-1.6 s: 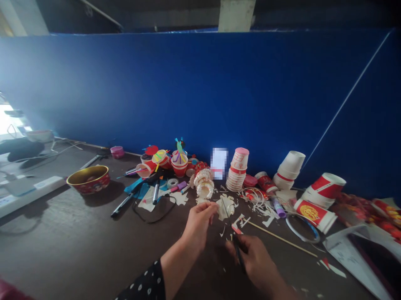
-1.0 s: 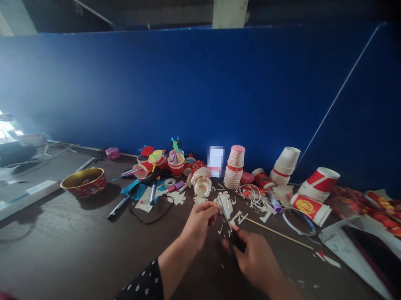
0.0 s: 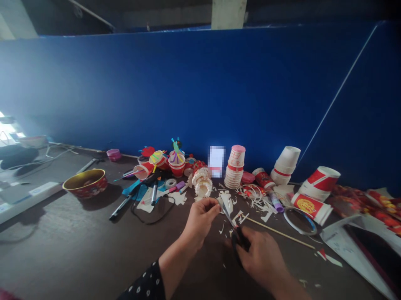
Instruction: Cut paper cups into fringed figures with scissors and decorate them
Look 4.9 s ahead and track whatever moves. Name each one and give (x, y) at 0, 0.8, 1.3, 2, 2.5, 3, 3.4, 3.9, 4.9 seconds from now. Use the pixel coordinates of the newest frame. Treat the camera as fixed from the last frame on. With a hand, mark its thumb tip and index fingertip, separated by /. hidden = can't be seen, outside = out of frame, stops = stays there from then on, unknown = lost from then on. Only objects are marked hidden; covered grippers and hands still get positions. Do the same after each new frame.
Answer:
black-handled scissors: (234, 227) (235, 227) (235, 228) (235, 231) (235, 231) (239, 226) (239, 229) (252, 229) (250, 219)
white paper cut-out figure: (225, 205) (226, 209) (226, 210) (225, 211) (221, 214) (225, 210) (225, 212) (219, 213) (234, 218)
left hand: (223, 206)/(220, 209) (226, 209)/(222, 213) (227, 209)/(222, 212) (224, 209)/(221, 211) (220, 207)/(218, 210) (223, 210)/(220, 214) (225, 206)/(222, 212) (216, 210)/(213, 213) (232, 217)/(226, 224)
right hand: (233, 241)/(240, 249) (232, 240)/(238, 251) (231, 240)/(239, 254) (229, 245)/(242, 259) (229, 243)/(241, 257) (232, 232)/(241, 249) (231, 235)/(241, 251) (240, 228)/(251, 243) (236, 224)/(238, 230)

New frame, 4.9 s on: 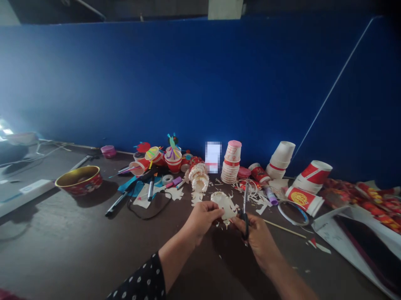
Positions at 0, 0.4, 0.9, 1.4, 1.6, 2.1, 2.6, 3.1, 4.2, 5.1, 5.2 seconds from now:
left hand: (228, 210)/(221, 217) (227, 219)/(223, 223) (229, 221)/(223, 221) (228, 213)/(224, 220) (229, 214)/(226, 216) (229, 212)/(223, 220) (229, 215)/(223, 221) (230, 220)/(224, 221) (230, 219)/(229, 221) (227, 214)/(222, 220) (228, 215)/(223, 222)

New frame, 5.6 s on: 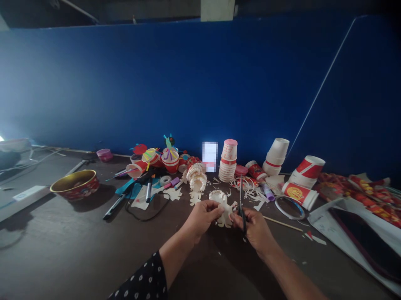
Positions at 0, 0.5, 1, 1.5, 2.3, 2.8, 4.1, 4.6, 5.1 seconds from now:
black-handled scissors: (241, 208) (239, 209) (241, 209) (250, 204) (258, 209) (266, 211) (271, 212) stops
white paper cut-out figure: (226, 215) (223, 220) (216, 216) (212, 216) (212, 217) (213, 217) (217, 218) stops
thin white tape roll: (290, 208) (290, 208) (290, 208) (290, 208) (290, 208) (290, 208) (290, 208) (290, 208) (287, 199)
left hand: (227, 207)/(225, 213) (225, 205)/(221, 215) (218, 201)/(215, 212) (218, 202)/(214, 209) (219, 203)/(215, 208) (219, 204)/(216, 209) (224, 207)/(218, 210) stops
right hand: (230, 215)/(235, 223) (227, 217)/(232, 226) (229, 213)/(235, 226) (247, 207)/(251, 215) (255, 216)/(260, 220) (267, 216)/(271, 217) (266, 214)/(268, 214) (269, 209)/(271, 209) unknown

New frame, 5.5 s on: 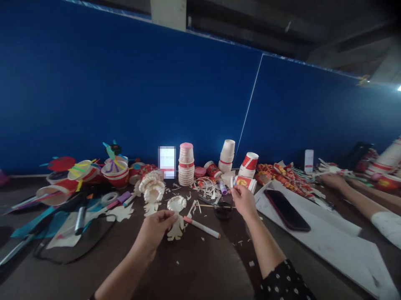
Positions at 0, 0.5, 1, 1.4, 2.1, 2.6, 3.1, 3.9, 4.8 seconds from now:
white paper cut-out figure: (176, 227) (183, 230) (184, 230) (185, 237) (182, 236) (183, 239) (183, 238) (182, 236) (179, 231)
thin white tape roll: (233, 185) (224, 194) (209, 204) (201, 211) (199, 209) (198, 206) (199, 205) (197, 207) (200, 204)
left hand: (181, 214)/(177, 219) (186, 220)/(181, 220) (183, 222)/(189, 219) (189, 224)/(192, 225) (188, 221)/(191, 222) (189, 221)/(192, 224) (186, 220)/(189, 225) (186, 221)/(188, 222) (187, 219)/(184, 219)
right hand: (232, 188)/(230, 190) (224, 188)/(226, 190) (197, 214)/(201, 211) (186, 223)/(188, 221) (188, 216)/(187, 217) (190, 213)/(187, 213) (189, 216)/(190, 216) (190, 214)/(192, 214) (194, 210)/(196, 211)

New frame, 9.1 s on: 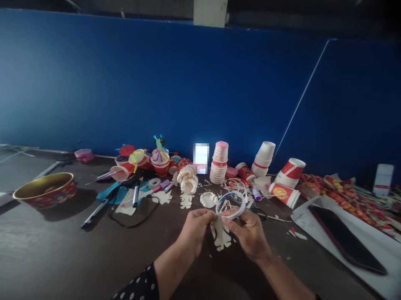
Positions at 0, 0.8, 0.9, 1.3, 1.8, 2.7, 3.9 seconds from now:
white paper cut-out figure: (221, 234) (223, 224) (222, 224) (219, 225) (215, 224) (218, 231) (225, 232)
thin white tape roll: (231, 206) (250, 198) (252, 198) (259, 196) (267, 204) (272, 209) (272, 209)
left hand: (218, 217)/(217, 220) (218, 211)/(216, 214) (218, 211)/(216, 214) (219, 213)/(218, 211) (216, 208)/(214, 216) (219, 213)/(220, 218) (220, 215)/(220, 221)
right hand: (224, 219)/(222, 217) (250, 195)/(248, 195) (251, 194)/(249, 196) (248, 197)/(251, 196) (270, 210)/(268, 211) (218, 218)/(219, 223) (221, 218)/(218, 222)

